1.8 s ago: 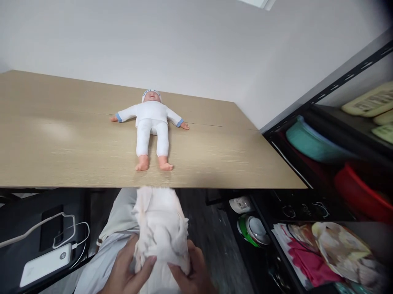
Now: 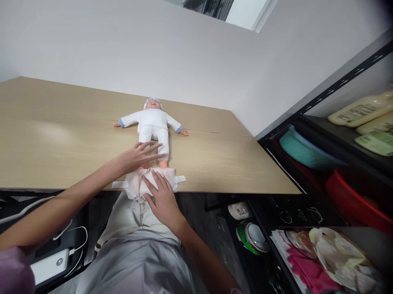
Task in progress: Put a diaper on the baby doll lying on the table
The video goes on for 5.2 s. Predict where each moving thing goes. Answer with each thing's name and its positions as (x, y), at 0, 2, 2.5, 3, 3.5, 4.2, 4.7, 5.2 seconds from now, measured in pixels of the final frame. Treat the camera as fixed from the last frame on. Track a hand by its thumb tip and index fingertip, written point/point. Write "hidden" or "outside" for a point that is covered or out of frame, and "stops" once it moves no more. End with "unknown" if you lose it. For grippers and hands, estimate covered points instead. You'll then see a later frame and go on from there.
baby doll in white outfit: (153, 124) (149, 113) (150, 122) stops
white disposable diaper: (146, 198) (150, 152) (149, 148) (149, 148) (150, 150) (152, 131) (152, 130) (153, 135)
left hand: (143, 161)/(164, 157) (162, 137)/(169, 127) (135, 160)/(140, 154) (127, 160)/(140, 158) (136, 164)/(138, 159) (142, 115)/(139, 116) (148, 115)/(145, 119) (145, 117)/(141, 117)
right hand: (144, 194)/(142, 177) (161, 141)/(164, 130) (172, 156)/(161, 155) (174, 158)/(164, 157) (162, 166)/(160, 154) (166, 120)/(164, 125) (163, 119)/(162, 123) (172, 127)/(173, 131)

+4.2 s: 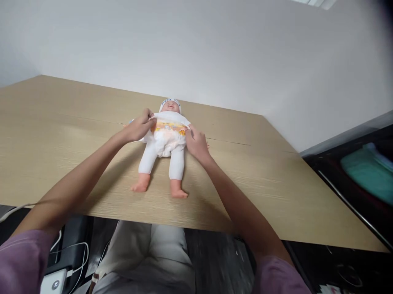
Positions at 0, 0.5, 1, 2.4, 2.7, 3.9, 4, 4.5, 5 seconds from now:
white disposable diaper: (167, 140) (167, 137) (168, 144) (165, 151) (165, 152) (165, 146) stops
left hand: (157, 121)/(153, 121) (164, 119)/(160, 124) (160, 123)/(155, 122) (186, 148)/(183, 134) (186, 148)/(183, 134) (144, 135)/(140, 133) (144, 138)/(138, 139) (141, 131)/(131, 138) (158, 123)/(156, 123)
right hand: (186, 128)/(183, 133) (182, 124)/(179, 129) (193, 136)/(192, 139) (189, 149)/(195, 153) (194, 139)/(196, 146) (181, 144)/(179, 131) (178, 138)/(177, 129) (156, 132)/(158, 122) (162, 127)/(158, 119)

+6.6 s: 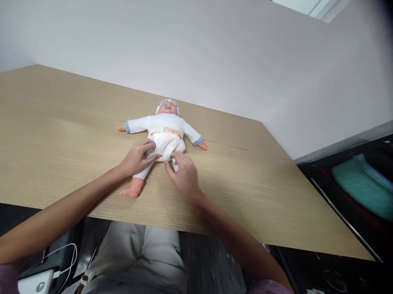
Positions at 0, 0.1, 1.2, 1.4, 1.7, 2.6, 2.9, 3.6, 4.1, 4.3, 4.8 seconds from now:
baby doll in white outfit: (166, 132) (166, 132) (166, 132) (166, 132) (166, 132) (166, 132) (166, 132) (166, 132) (165, 134) (167, 135) (200, 201)
white disposable diaper: (166, 145) (166, 145) (164, 145) (163, 146) (163, 146) (162, 147) (162, 148) (162, 147) (163, 149) (166, 151) (211, 228)
left hand: (161, 155)/(154, 156) (161, 155)/(153, 157) (159, 156)/(150, 152) (160, 156)/(151, 154) (159, 155)/(152, 153) (158, 155)/(153, 156) (159, 152)/(157, 151) (151, 150)/(150, 150) (144, 128)/(139, 120) (147, 127)/(140, 122) (138, 201)/(128, 190)
right hand: (167, 161)/(166, 160) (167, 162)/(167, 160) (162, 166)/(163, 160) (159, 168)/(162, 159) (158, 167)/(164, 159) (168, 156)/(170, 158) (166, 157)/(168, 158) (171, 160)/(172, 157) (186, 136)/(191, 129) (186, 136)/(191, 134) (203, 162)/(198, 155)

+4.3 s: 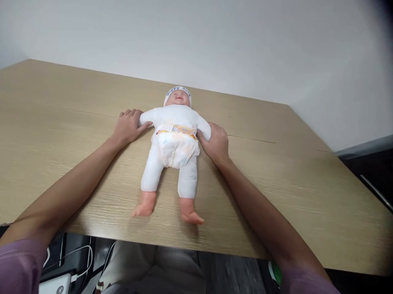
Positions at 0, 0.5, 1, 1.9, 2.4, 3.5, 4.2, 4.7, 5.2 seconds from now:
baby doll in white outfit: (176, 131) (234, 236) outside outside outside outside outside outside outside
white disposable diaper: (175, 149) (245, 260) outside outside outside outside outside (186, 289) (186, 289)
left hand: (152, 123)/(143, 117) (147, 226)/(135, 210) outside outside outside outside outside outside outside
right hand: (198, 130)/(204, 127) (228, 170)/(219, 158) (190, 292)/(179, 264) (197, 276)/(194, 262) (205, 264)/(205, 269) outside unknown

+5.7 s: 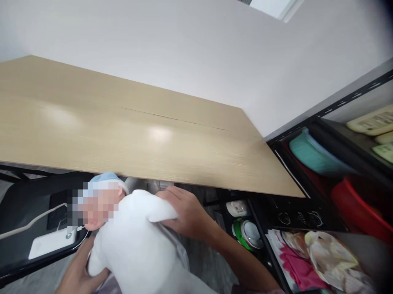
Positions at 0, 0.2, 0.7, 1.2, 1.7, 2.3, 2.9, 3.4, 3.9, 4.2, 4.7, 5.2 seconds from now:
baby doll in white outfit: (142, 253) (161, 261) (172, 181) (166, 143) (164, 125) (163, 115) stops
white disposable diaper: (161, 186) (161, 186) (161, 186) (161, 186) (161, 186) (161, 186) (161, 186) (165, 204) (163, 214) (163, 212) (157, 205) (156, 187)
left hand: (108, 256)/(105, 236) (112, 245)/(109, 222) (143, 168)/(138, 156) (146, 137)/(138, 132) (146, 118)/(139, 114) (148, 111)/(139, 109) (146, 166)/(148, 159) (169, 197)/(164, 205) (160, 222)/(156, 208) (158, 215)/(146, 207) (141, 206)/(139, 201) (153, 152)/(176, 153)
right hand: (154, 219)/(153, 200) (189, 208)/(185, 192) (197, 170)/(199, 164) (187, 141)/(189, 140) (181, 127)/(185, 125) (180, 121)/(184, 115) (186, 167)/(188, 157) (168, 200)/(167, 199) (164, 221)/(166, 207) (174, 206)/(183, 193) (147, 185)/(152, 165) (149, 185)/(151, 165)

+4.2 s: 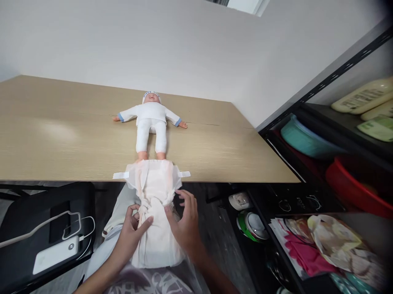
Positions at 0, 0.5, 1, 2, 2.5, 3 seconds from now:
baby doll in white outfit: (152, 117) (152, 117) (152, 117) (149, 109) (147, 105) (148, 113)
white disposable diaper: (157, 212) (152, 207) (149, 189) (152, 168) (149, 157) (147, 143)
left hand: (153, 215)/(142, 210) (136, 209)/(135, 204) (146, 155)/(167, 154) unknown
right hand: (168, 205)/(176, 192) (141, 188)/(145, 168) (143, 188)/(143, 168) (140, 149)/(142, 139) unknown

